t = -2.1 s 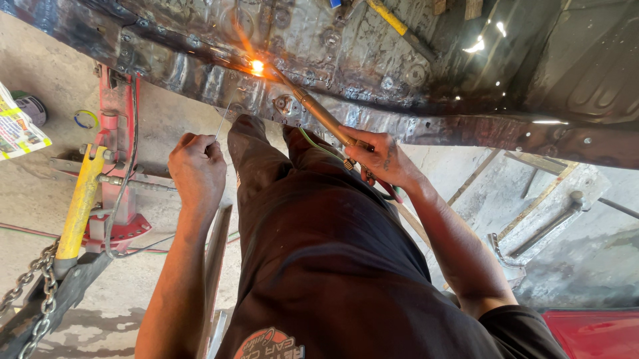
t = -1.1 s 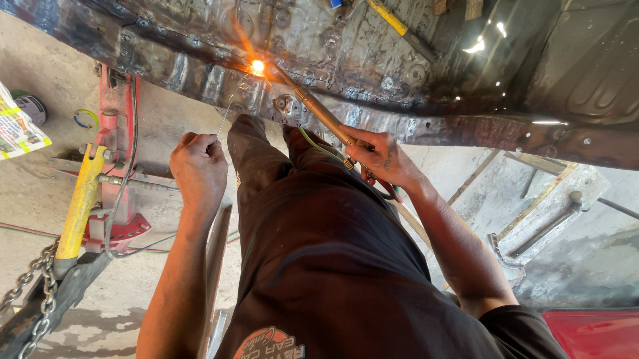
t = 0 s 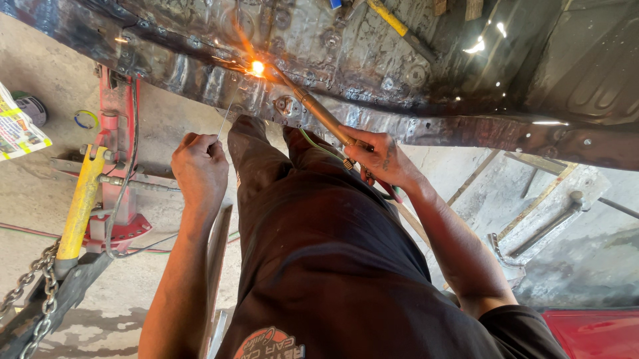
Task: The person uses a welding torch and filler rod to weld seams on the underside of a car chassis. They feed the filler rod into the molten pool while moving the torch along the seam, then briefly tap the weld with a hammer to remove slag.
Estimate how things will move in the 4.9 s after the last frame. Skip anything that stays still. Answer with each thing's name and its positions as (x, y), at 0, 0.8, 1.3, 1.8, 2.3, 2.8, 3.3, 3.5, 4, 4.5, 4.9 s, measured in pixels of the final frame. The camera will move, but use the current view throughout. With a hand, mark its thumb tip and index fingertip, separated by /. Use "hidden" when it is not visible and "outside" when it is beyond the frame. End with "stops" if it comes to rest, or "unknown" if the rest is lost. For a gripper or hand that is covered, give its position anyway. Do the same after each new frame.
brass gas welding torch: (318, 111) (318, 111) (318, 111) (291, 124) (188, 187) (179, 226) (179, 211) (180, 217) (182, 213) (186, 209) (187, 206)
bent filler wire: (221, 126) (221, 125) (222, 124) (203, 185) (234, 213) (242, 245) (248, 237) (250, 242) (252, 239) (253, 235) (254, 234)
yellow-handled hammer: (392, 21) (392, 21) (392, 21) (392, 21) (392, 21) (385, 26) (298, 85) (294, 82) (290, 75) (292, 71) (290, 78)
left hand: (216, 143)/(217, 139) (216, 142)/(217, 137) (216, 141)/(219, 135) (167, 170)/(165, 170) (176, 190)/(204, 179) (179, 225)/(202, 217) (191, 209)/(212, 203) (194, 216)/(213, 209) (197, 213)/(216, 206) (199, 207)/(217, 200) (201, 204)/(218, 199)
right hand: (347, 151)/(342, 127) (346, 151)/(341, 126) (346, 151)/(341, 126) (340, 172)/(327, 142) (267, 196)/(245, 173) (383, 41)/(389, 11) (302, 93)/(301, 75) (298, 87)/(294, 69) (295, 83)/(290, 63) (291, 80)/(290, 62) (294, 86)/(298, 75)

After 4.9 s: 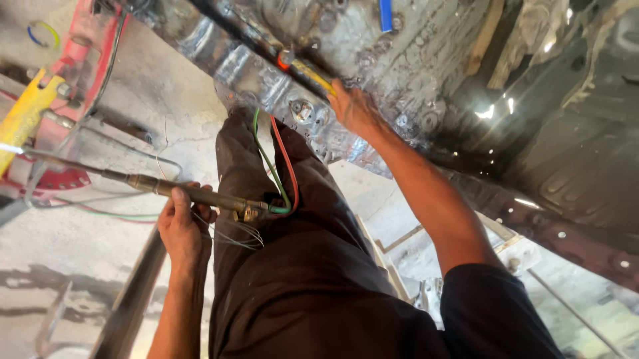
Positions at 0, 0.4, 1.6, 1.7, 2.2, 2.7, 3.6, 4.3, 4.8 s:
brass gas welding torch: (158, 185) (154, 185) (307, 84) (327, 95) (414, 230) (395, 206) (360, 222) (347, 212) (340, 214)
bent filler wire: (228, 234) (226, 234) (281, 173) (282, 170) (220, 95) (210, 101) (232, 40) (217, 28) (248, 55)
yellow-handled hammer: (318, 80) (331, 87) (438, 79) stops
left hand: (176, 188)/(196, 185) (171, 186)/(194, 182) (310, 100)/(316, 112) (315, 111)/(321, 119) (256, 59)/(271, 56) (245, 72)/(250, 60) (207, 38)/(212, 38) (185, 29)/(188, 27) (224, 53)/(224, 51)
right hand: (318, 89)/(326, 78) (331, 94)/(341, 87) (294, 199)/(306, 157) (297, 205)/(314, 165) (301, 268)/(341, 238) (311, 285)/(357, 236) (266, 294)/(325, 267) (258, 276)/(311, 259) (251, 271)/(305, 257)

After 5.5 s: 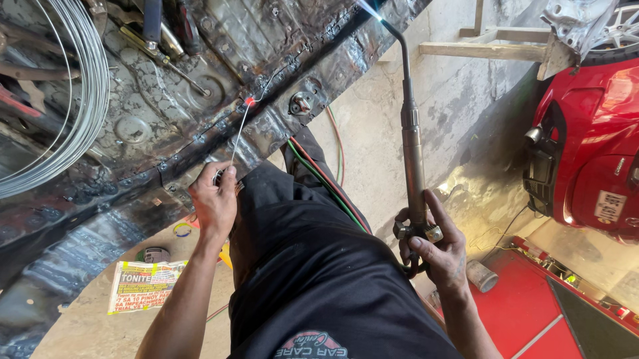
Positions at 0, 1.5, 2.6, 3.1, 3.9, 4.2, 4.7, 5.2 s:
brass gas welding torch: (411, 142) (412, 144) (371, 71) (390, 37) (438, 94) (416, 109) (376, 116) (372, 115)
bent filler wire: (236, 148) (242, 137) (256, 172) (245, 174) (243, 133) (263, 120) (279, 121) (287, 124)
left hand: (231, 170)/(231, 166) (238, 157)/(235, 151) (252, 211)/(252, 205) (245, 208)/(241, 202) (235, 167)/(233, 161) (260, 140)/(258, 134) (268, 149)/(266, 143) (276, 155)/(275, 148)
right hand: (412, 241)/(427, 190) (417, 235)/(427, 189) (451, 129)/(427, 87) (469, 120)/(450, 70) (464, 191)/(465, 145) (439, 196)/(442, 159) (396, 166)/(390, 138) (389, 161)/(383, 133)

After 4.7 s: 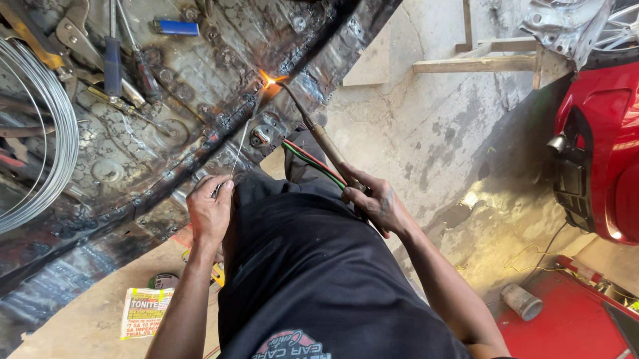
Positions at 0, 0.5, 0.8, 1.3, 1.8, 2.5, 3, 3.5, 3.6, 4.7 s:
bent filler wire: (239, 155) (247, 157) (247, 155) (247, 155) (251, 155) (248, 157) (250, 157) stops
left hand: (229, 181)/(227, 176) (237, 186)/(236, 180) (239, 184)/(238, 178) stops

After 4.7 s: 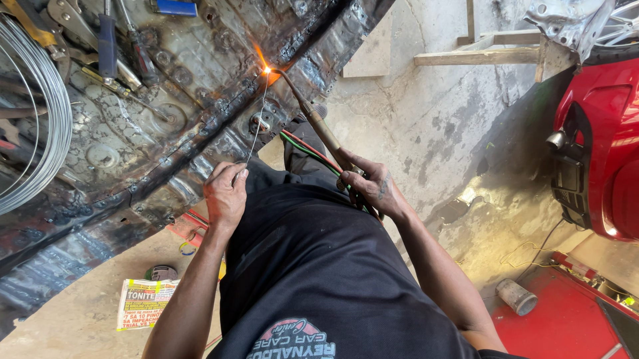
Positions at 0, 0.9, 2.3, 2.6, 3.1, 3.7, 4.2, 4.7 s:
left hand: (246, 168)/(244, 162) (247, 165)/(245, 158) (249, 163)/(247, 156) (250, 161)/(248, 156) (250, 159)/(249, 152) stops

